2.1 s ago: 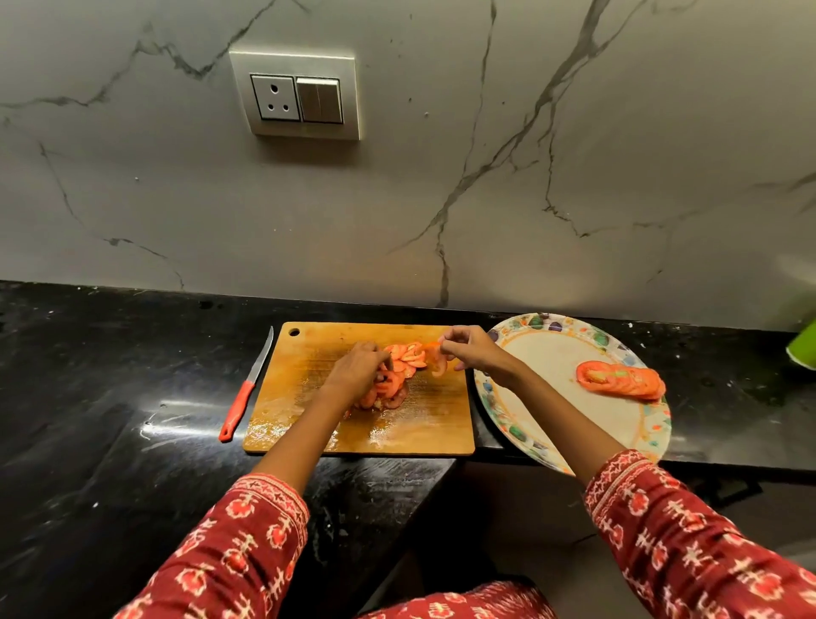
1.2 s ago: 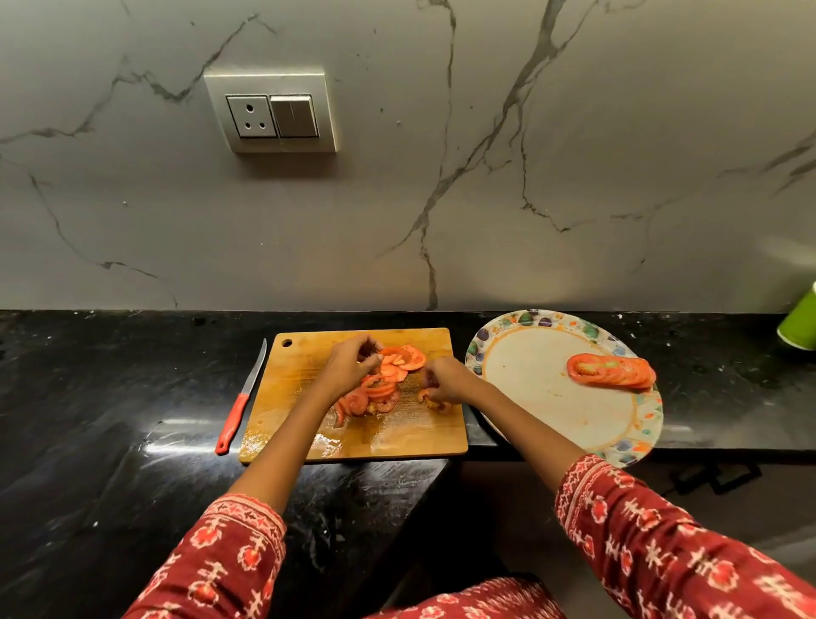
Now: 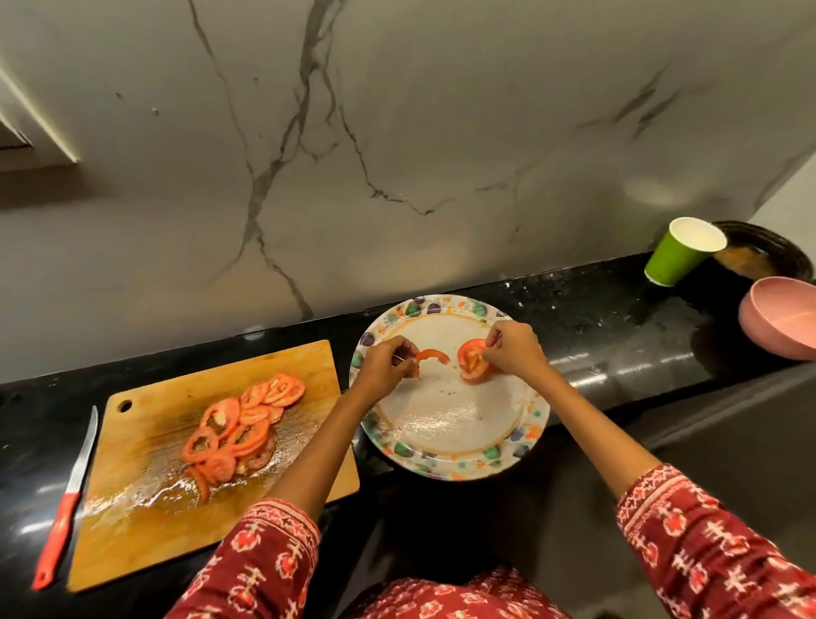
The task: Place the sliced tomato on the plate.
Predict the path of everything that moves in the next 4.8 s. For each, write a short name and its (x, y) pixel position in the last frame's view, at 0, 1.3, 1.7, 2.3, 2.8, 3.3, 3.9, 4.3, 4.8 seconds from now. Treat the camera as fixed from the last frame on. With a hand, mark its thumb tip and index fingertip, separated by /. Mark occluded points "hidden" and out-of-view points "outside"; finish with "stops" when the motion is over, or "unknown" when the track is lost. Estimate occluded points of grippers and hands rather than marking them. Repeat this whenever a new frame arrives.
curved tomato strip: (432, 354) (439, 354) (442, 347) (466, 338) (470, 338) (466, 320) (467, 346) (463, 349) hidden
left hand: (411, 360)/(414, 354) (420, 361)/(423, 355) (422, 356)/(424, 351) (436, 351)/(444, 331) (467, 359)/(457, 337) (472, 360)/(456, 335) (466, 363)/(449, 338) (422, 361)/(417, 341) (279, 388)/(272, 371)
right hand: (490, 351)/(490, 347) (473, 369)/(475, 356) (483, 346)/(472, 337) (474, 339)/(473, 334) (487, 327)/(479, 323) (484, 316)/(477, 314) (478, 333)/(477, 330) (461, 315)/(462, 315) (359, 366)/(359, 362)

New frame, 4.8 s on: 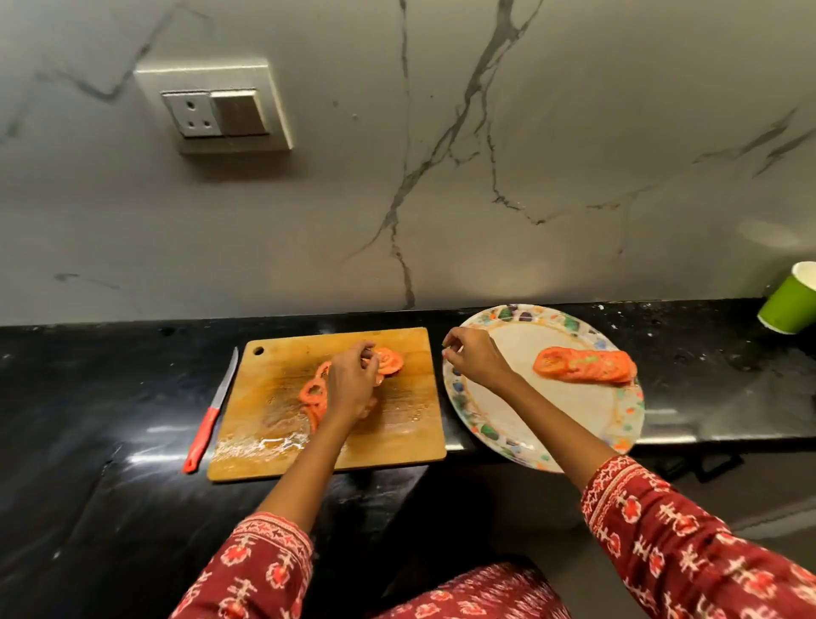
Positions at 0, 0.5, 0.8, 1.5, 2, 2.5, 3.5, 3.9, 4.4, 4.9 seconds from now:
small round tomato slice: (389, 361) (376, 362) (373, 361) (379, 357) (400, 355) (477, 363) (542, 360) hidden hidden hidden
tomato ring slice: (312, 392) (312, 392) (303, 394) (305, 397) (300, 377) (388, 369) (515, 349) (537, 354) (534, 359) (541, 357)
left hand: (377, 356)/(373, 342) (278, 393)/(279, 380) (295, 392)/(289, 375) (301, 393)/(299, 381) (292, 376)/(293, 372) (377, 363)/(382, 359) (502, 346)/(506, 343) (507, 349)/(512, 343) (536, 376)/(521, 340) (546, 376)/(530, 335)
right hand: (447, 350)/(446, 347) (369, 356)/(377, 342) (361, 364)/(376, 345) (385, 362)/(383, 350) (403, 353)/(403, 348) (483, 363)/(483, 358) (539, 337)/(539, 333) (541, 342)/(542, 343) (585, 321)/(571, 319) (553, 373)/(542, 335)

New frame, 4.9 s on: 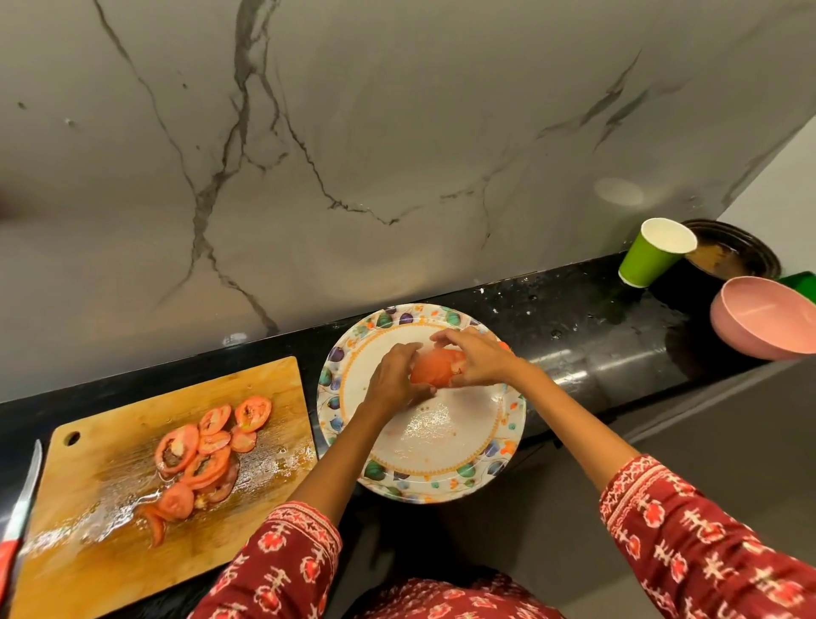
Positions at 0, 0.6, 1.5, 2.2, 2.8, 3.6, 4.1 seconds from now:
left hand: (439, 386)/(420, 341) (446, 390)/(427, 343) (420, 401)/(414, 355) (436, 389)/(430, 344) (436, 389)/(421, 344) (440, 386)/(424, 347) (441, 384)/(425, 346)
right hand: (445, 382)/(431, 340) (446, 382)/(438, 328) (436, 394)/(441, 328) (438, 383)/(443, 321) (432, 382)/(431, 320) (443, 370)/(447, 323) (453, 369)/(466, 327)

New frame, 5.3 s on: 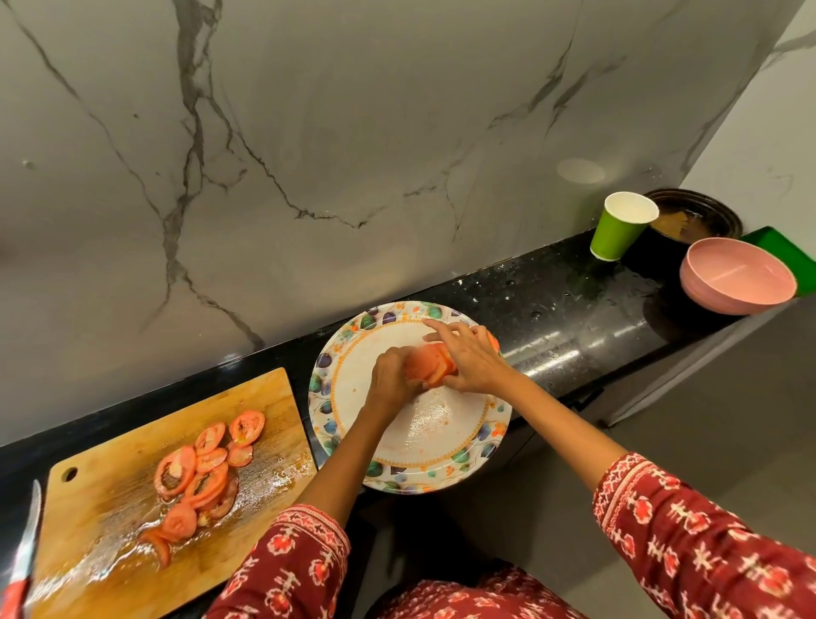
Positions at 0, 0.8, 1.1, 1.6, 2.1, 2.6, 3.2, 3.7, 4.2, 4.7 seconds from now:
thin tomato arc: hidden hidden hidden hidden hidden hidden (210, 480) (222, 482) (240, 483) (289, 440)
left hand: (435, 375)/(414, 346) (426, 378)/(403, 351) (424, 381)/(406, 352) (394, 381)/(380, 355) (244, 450)/(238, 427) (135, 537)/(133, 511) (155, 543)/(159, 516) (160, 547)/(158, 530) (158, 545)/(160, 540) (207, 491)/(207, 479)
right hand: (433, 380)/(423, 320) (425, 381)/(413, 324) (423, 379)/(411, 325) (447, 341)/(443, 301) (336, 403)/(324, 379) (222, 467)/(215, 454) (218, 469)/(212, 459) (225, 467)/(214, 473) (240, 480)/(239, 468) (299, 433)/(292, 431)

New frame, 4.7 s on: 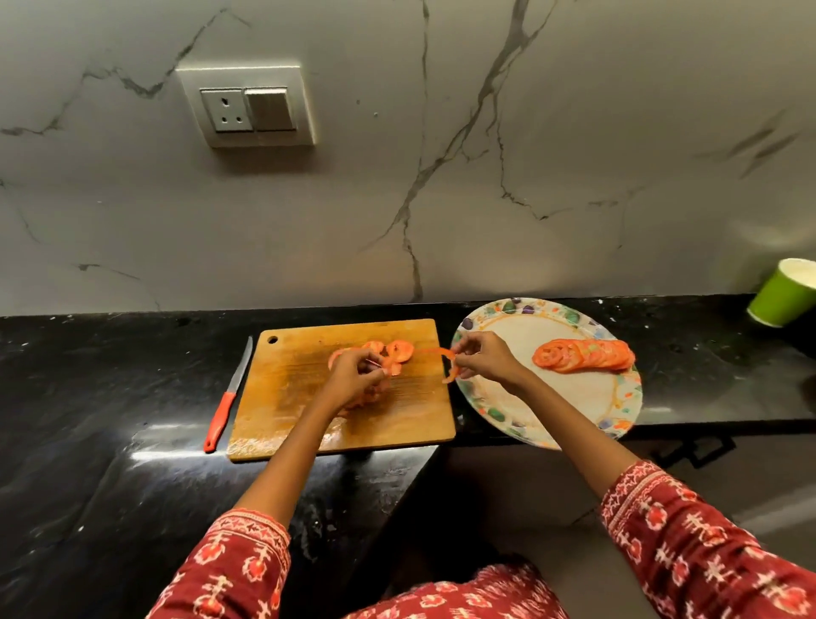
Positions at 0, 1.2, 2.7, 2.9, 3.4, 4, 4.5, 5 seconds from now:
thin tomato arc: (450, 362) (557, 352) hidden hidden hidden hidden hidden hidden
narrow tomato strip: hidden (347, 404) (347, 404) (347, 404) (341, 410) (349, 398) (436, 370) (528, 344)
solid round tomato slice: (355, 390) (355, 390) (355, 390) (355, 390) (354, 390) (398, 360) (481, 370) (552, 357)
left hand: (384, 373)/(386, 365) (540, 349)/(539, 338) (395, 354)/(394, 340) (337, 379)/(339, 364) (342, 409)/(340, 396) (345, 401)/(345, 399) (425, 378)/(427, 372) (516, 350)/(519, 346)
right hand: (458, 361)/(455, 355) (582, 343)/(573, 342) (463, 347)/(464, 344) (418, 354)/(418, 351) (359, 386)/(349, 373) (402, 357)/(402, 353) (490, 372)/(487, 366) (564, 358)/(564, 354)

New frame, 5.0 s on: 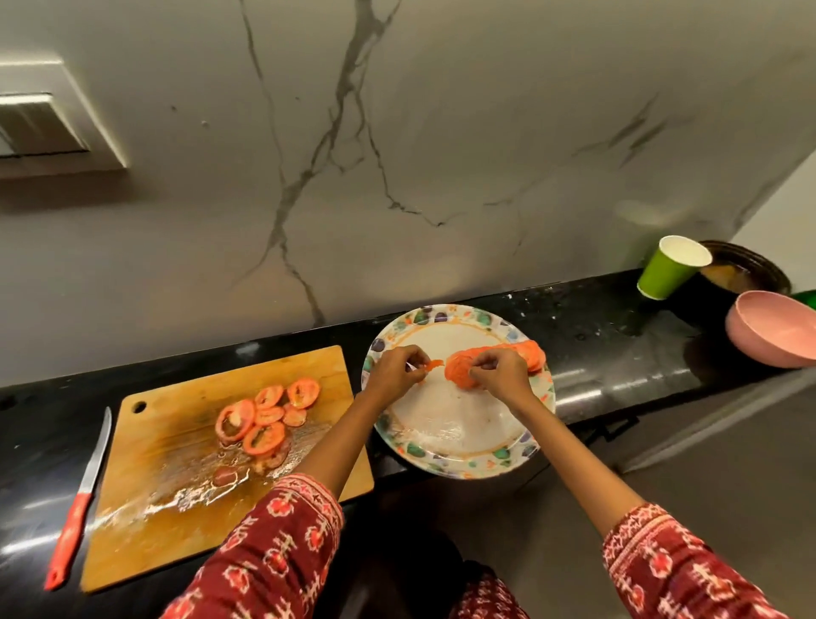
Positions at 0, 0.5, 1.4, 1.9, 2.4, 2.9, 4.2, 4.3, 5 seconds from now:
narrow tomato strip: (433, 365) (455, 360) hidden hidden hidden hidden hidden hidden hidden
seedy tomato slice: (302, 393) (302, 393) (302, 393) (302, 393) (303, 390) (305, 389) (405, 355) (427, 353) (458, 368)
small red tomato slice: hidden hidden hidden hidden hidden hidden (338, 395) (360, 391) (429, 382)
left hand: (424, 370)/(426, 363) (448, 362)/(451, 356) (342, 382)/(346, 373) (205, 433)/(203, 420) (223, 412)/(225, 395) (230, 413)/(222, 410) (326, 393)/(330, 389) (346, 388)/(350, 384) (423, 367)/(431, 367)
right hand: (471, 370)/(471, 366) (474, 365)/(473, 365) (415, 374)/(418, 377) (320, 382)/(322, 377) (302, 399)/(303, 369) (310, 381)/(308, 374) (416, 353)/(410, 352) (439, 351)/(434, 350) (467, 364)/(465, 360)

